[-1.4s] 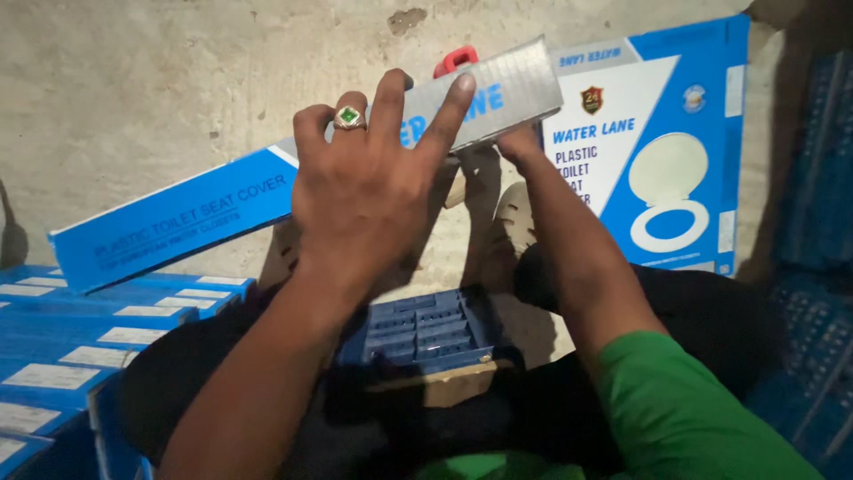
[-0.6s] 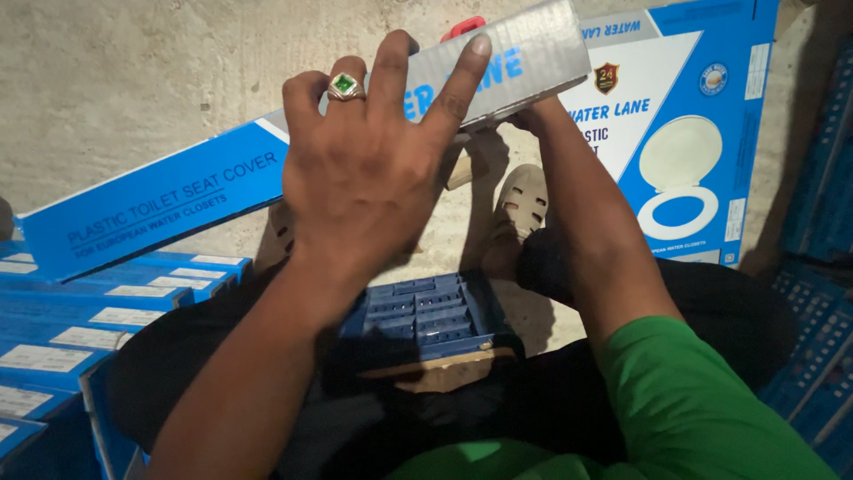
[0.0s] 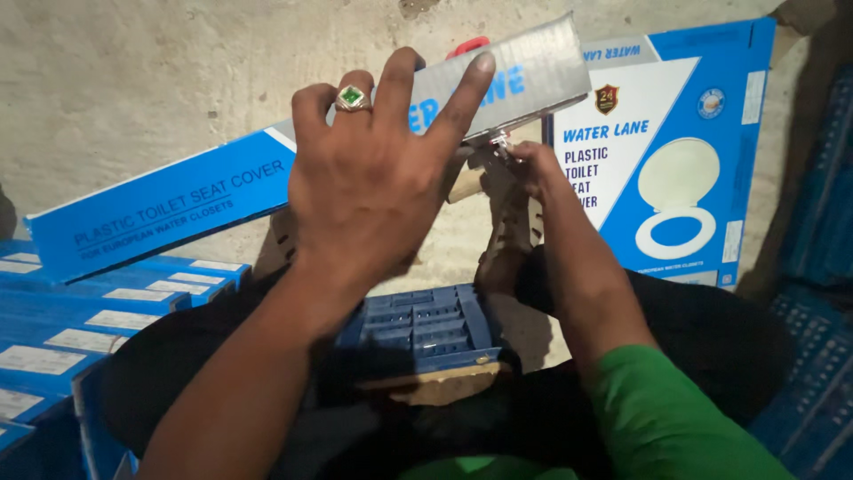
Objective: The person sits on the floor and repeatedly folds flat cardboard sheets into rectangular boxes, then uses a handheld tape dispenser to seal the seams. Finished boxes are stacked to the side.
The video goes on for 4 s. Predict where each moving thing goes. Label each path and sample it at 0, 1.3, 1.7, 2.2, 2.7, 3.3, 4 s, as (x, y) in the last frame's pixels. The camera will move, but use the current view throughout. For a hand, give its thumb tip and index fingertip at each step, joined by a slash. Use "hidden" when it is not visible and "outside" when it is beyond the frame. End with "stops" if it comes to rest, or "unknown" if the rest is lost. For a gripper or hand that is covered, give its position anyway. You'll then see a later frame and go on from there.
blue and white toilet seat box: (287, 167) (325, 159) (333, 156) (331, 155) (330, 170) (302, 93) (281, 52)
left hand: (440, 128)/(474, 68) (471, 143)/(480, 56) (475, 141)/(481, 59) (463, 107)/(474, 54) (475, 133)/(477, 70) (222, 152)/(173, 79) (174, 147)/(134, 76)
right hand: (505, 138)/(506, 139) (570, 65)/(568, 85) (539, 73)/(558, 90) (525, 95)/outside (547, 90)/outside outside (501, 109)/(512, 101)

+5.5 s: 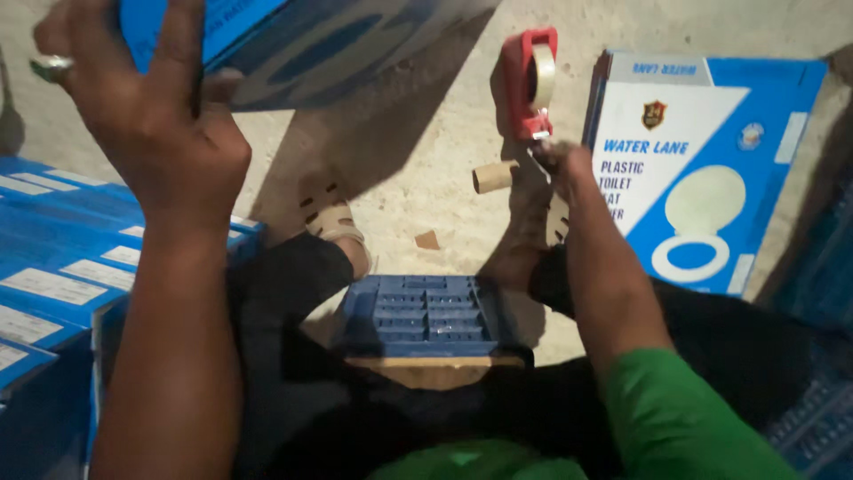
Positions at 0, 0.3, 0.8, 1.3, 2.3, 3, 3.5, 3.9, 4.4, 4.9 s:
blue and white toilet seat box: (333, 47) (337, 45) (371, 30) (363, 14) (382, 13) (374, 6) outside outside outside hidden
left hand: (200, 87)/outside (214, 75)/(183, 4) (278, 39)/outside (299, 39)/outside (342, 35)/outside (282, 17)/outside (290, 27)/outside (329, 15)/outside outside unknown
right hand: (540, 135)/(541, 138) (526, 145)/(528, 153) (422, 69)/(424, 78) outside/(366, 14) outside (361, 14)/outside outside (655, 42)/(656, 10) (589, 136)/(570, 120) (550, 113)/(531, 90)

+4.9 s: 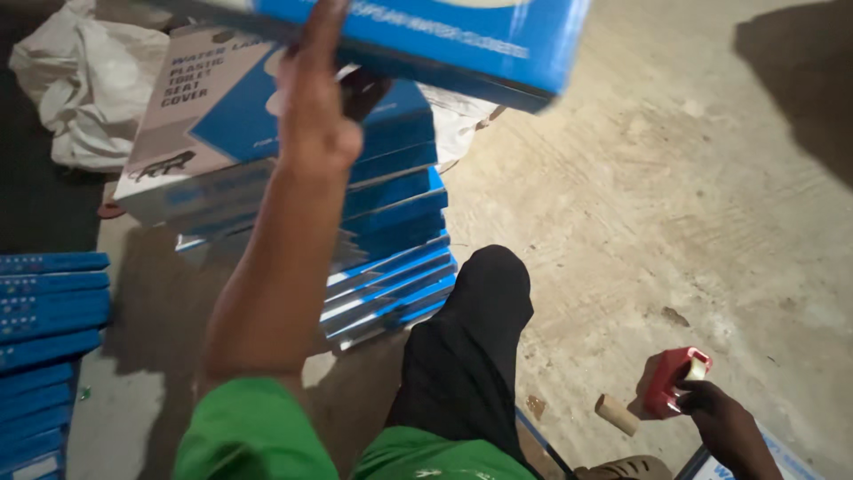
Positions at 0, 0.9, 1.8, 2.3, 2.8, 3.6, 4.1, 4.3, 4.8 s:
blue and white toilet seat box: (386, 33) (244, 70) hidden hidden hidden hidden hidden hidden hidden
blue and white toilet seat carton: (773, 467) (773, 467) outside outside outside (805, 307) (635, 268) (631, 261) (627, 261)
left hand: (335, 27)/(340, 22) (241, 87)/(260, 107) (426, 269)/(407, 273) unknown
right hand: (691, 407)/(684, 387) (703, 421)/(706, 408) outside outside outside outside (727, 327)/(726, 319) (711, 310)/(714, 318) (716, 293)/(724, 300)

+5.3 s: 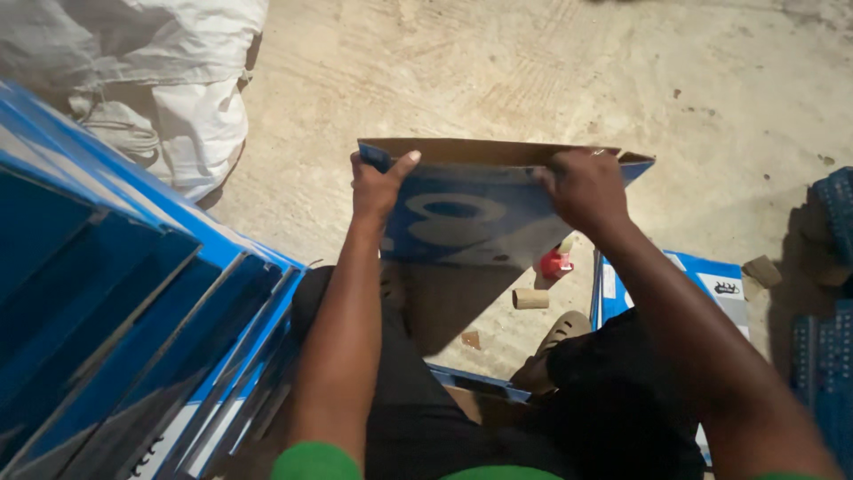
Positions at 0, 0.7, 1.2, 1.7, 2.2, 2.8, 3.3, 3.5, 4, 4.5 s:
blue and white toilet seat carton: (480, 200) (500, 202) (499, 208) (489, 210) (474, 197) (487, 195) (485, 200) (483, 208) (492, 216) (493, 227)
left hand: (417, 157)/(376, 153) (440, 186)/(400, 145) (431, 190)/(411, 141) (408, 194)/(396, 156) (384, 174)/(372, 145) (403, 161)/(387, 138) (396, 155)/(375, 140) (396, 161)/(357, 145) (425, 185)/(435, 150) (447, 220)/(444, 166)
right hand: (536, 173)/(553, 171) (520, 182)/(509, 161) (463, 181)/(445, 159) (618, 219)/(635, 161) (583, 191)/(612, 164) (594, 180)/(622, 154) (604, 165)/(610, 161) (591, 170)/(624, 162) (578, 171)/(572, 154) (572, 190)/(552, 174)

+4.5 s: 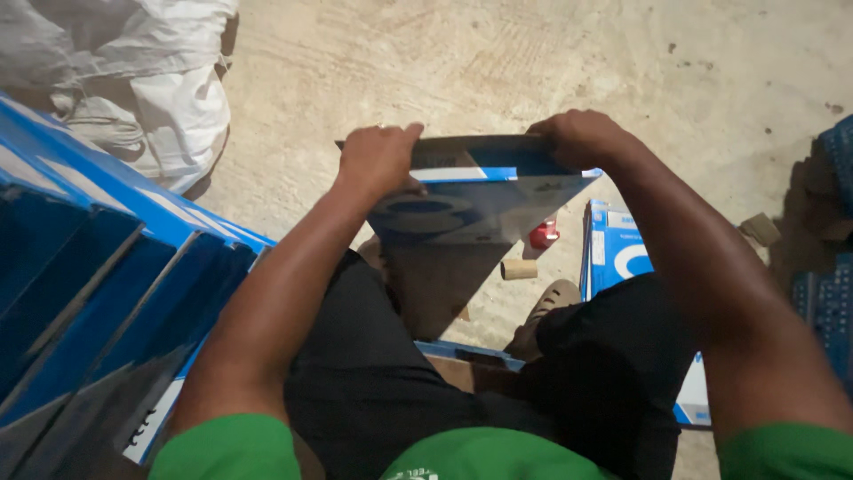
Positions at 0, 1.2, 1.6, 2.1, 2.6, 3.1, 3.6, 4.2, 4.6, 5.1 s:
blue and white toilet seat carton: (467, 197) (459, 180) (451, 174) (445, 180) (457, 178) (466, 169) (472, 165) stops
left hand: (418, 192)/(412, 138) (482, 193)/(490, 124) (510, 178)/(513, 115) (514, 167)/(534, 127) (509, 166)/(535, 134) (502, 179)/(531, 141) stops
right hand: (546, 154)/(526, 139) (552, 168)/(588, 121) (540, 154)/(576, 119) (559, 165)/(576, 130) (586, 191)/(590, 185) (550, 235)/(560, 236) (538, 245)/(547, 250) (544, 238)/(552, 248) (546, 256)/(546, 258) (545, 258)/(548, 264)

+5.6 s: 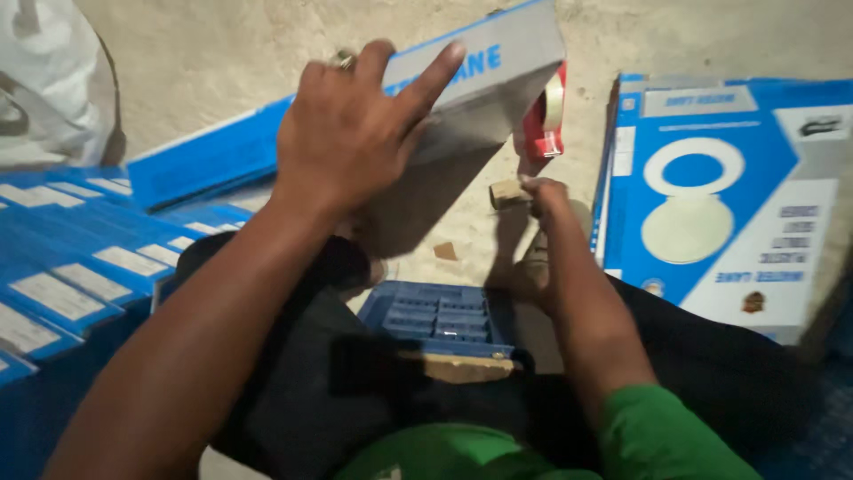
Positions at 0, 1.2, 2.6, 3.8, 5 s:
blue and white toilet seat carton: (360, 127) (370, 143) (365, 132) (329, 55) (343, 74)
left hand: (428, 120)/(460, 50) (467, 128)/(496, 63) (452, 101)/(479, 25) (265, 84)/(238, 48) (255, 75)/(237, 54)
right hand: (512, 170)/(518, 176) (540, 74)/(591, 74) (529, 64)/outside (547, 137)/(555, 135) (559, 129)/(560, 150)

